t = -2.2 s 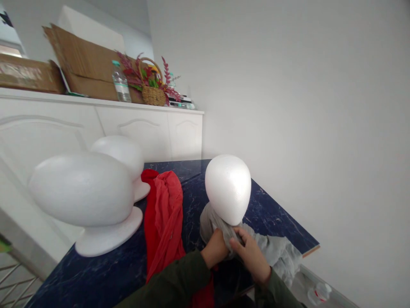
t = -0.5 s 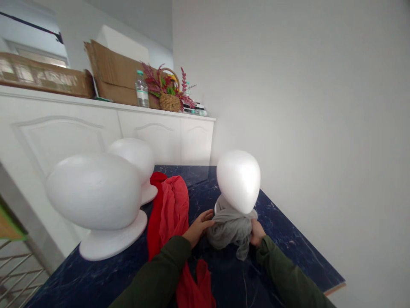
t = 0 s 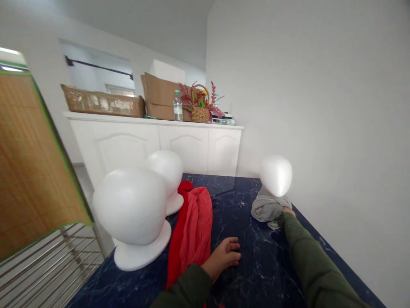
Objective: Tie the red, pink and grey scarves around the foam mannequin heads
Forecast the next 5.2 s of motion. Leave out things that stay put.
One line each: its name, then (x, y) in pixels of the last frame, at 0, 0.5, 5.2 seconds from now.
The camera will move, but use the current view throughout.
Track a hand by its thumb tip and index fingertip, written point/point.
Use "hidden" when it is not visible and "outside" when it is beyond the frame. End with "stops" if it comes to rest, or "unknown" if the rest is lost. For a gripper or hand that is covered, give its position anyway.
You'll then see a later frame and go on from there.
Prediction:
white foam mannequin head: (278, 192) (280, 179) (280, 179)
grey scarf: (267, 231) (269, 209) (298, 243)
pink scarf: (197, 224) (197, 224) (206, 267)
left hand: (240, 256)/(238, 242) (226, 239)/(226, 228) (200, 279)/(207, 291)

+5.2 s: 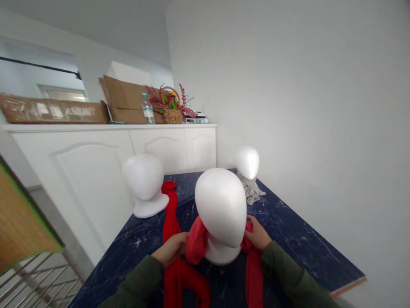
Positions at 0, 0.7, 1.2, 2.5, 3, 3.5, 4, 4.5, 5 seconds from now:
white foam mannequin head: (221, 210) (221, 210) (221, 210) (221, 210) (228, 196) (271, 183) (273, 184) stops
pink scarf: (197, 240) (221, 258) (212, 267) (217, 238) (228, 232) (265, 208) (263, 208) stops
red scarf: (172, 235) (172, 235) (172, 235) (172, 235) (172, 235) (172, 235) (182, 259) (202, 244) (209, 237)
left hand: (193, 244)/(199, 250) (213, 245)/(217, 244) unknown
right hand: (244, 231)/(245, 217) (233, 257)/(234, 244) (223, 255)/(227, 241) (235, 238)/(235, 226) (242, 238)/(240, 233) (276, 214)/(279, 214) unknown

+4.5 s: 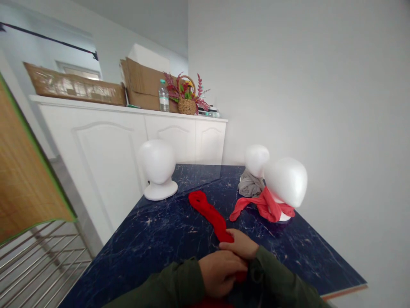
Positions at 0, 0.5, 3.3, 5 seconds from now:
white foam mannequin head: (158, 166) (158, 165) (219, 211) (219, 211)
red scarf: (219, 227) (222, 223) (225, 252) (244, 244)
left hand: (231, 278)/(250, 270) (162, 189)/(138, 186) (137, 267)/(148, 288) (160, 197)/(162, 200)
right hand: (223, 244)/(223, 236) (227, 228)/(224, 228) (310, 246)/(278, 232) (237, 201)/(235, 196)

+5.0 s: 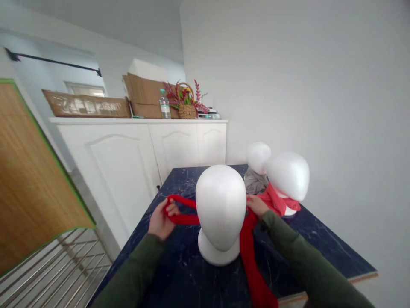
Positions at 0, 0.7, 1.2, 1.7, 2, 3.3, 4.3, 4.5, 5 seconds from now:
white foam mannequin head: (221, 210) (221, 210) (221, 210) (221, 210) (221, 210) (326, 210) stops
red scarf: (247, 235) (238, 265) (225, 266) (221, 254) (235, 253) (308, 252) (298, 239) stops
left hand: (169, 199)/(171, 201) (232, 268)/(237, 251) (230, 257)/(233, 238) (229, 255)/(228, 239) (200, 239)/(200, 237) (291, 236)/(285, 225) (212, 228)/(218, 225) stops
right hand: (241, 198)/(239, 193) (236, 256)/(229, 254) (234, 254)/(237, 237) (234, 266)/(229, 256) (255, 241)/(251, 240) (337, 246)/(330, 243) (211, 227)/(205, 240) stops

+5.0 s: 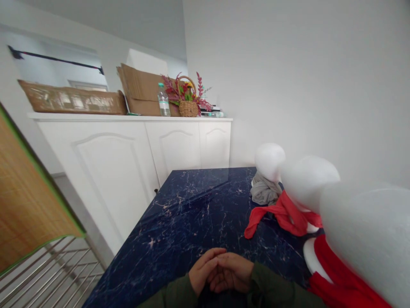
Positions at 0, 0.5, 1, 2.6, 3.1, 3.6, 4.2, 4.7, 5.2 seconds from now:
white foam mannequin head: (368, 240) (368, 240) (368, 240) (368, 240) (375, 242) (234, 200) (228, 203) stops
red scarf: (336, 280) (336, 280) (336, 280) (336, 280) outside (237, 290) (237, 276) (224, 255) (236, 267)
left hand: (217, 259)/(223, 251) (216, 259)/(223, 251) (217, 260)/(224, 252) (271, 294)/(273, 276) outside/(326, 246) (234, 249)/(227, 219) (229, 255)/(214, 227) (183, 235)/(189, 218) (189, 234)/(190, 228)

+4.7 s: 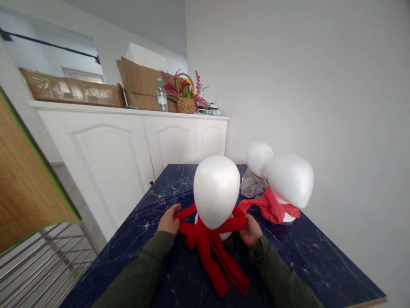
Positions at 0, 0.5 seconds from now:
red scarf: (210, 237) (220, 247)
left hand: (175, 220)/(181, 206) (180, 220)/(182, 215)
right hand: (242, 215)/(239, 214) (249, 210)/(249, 199)

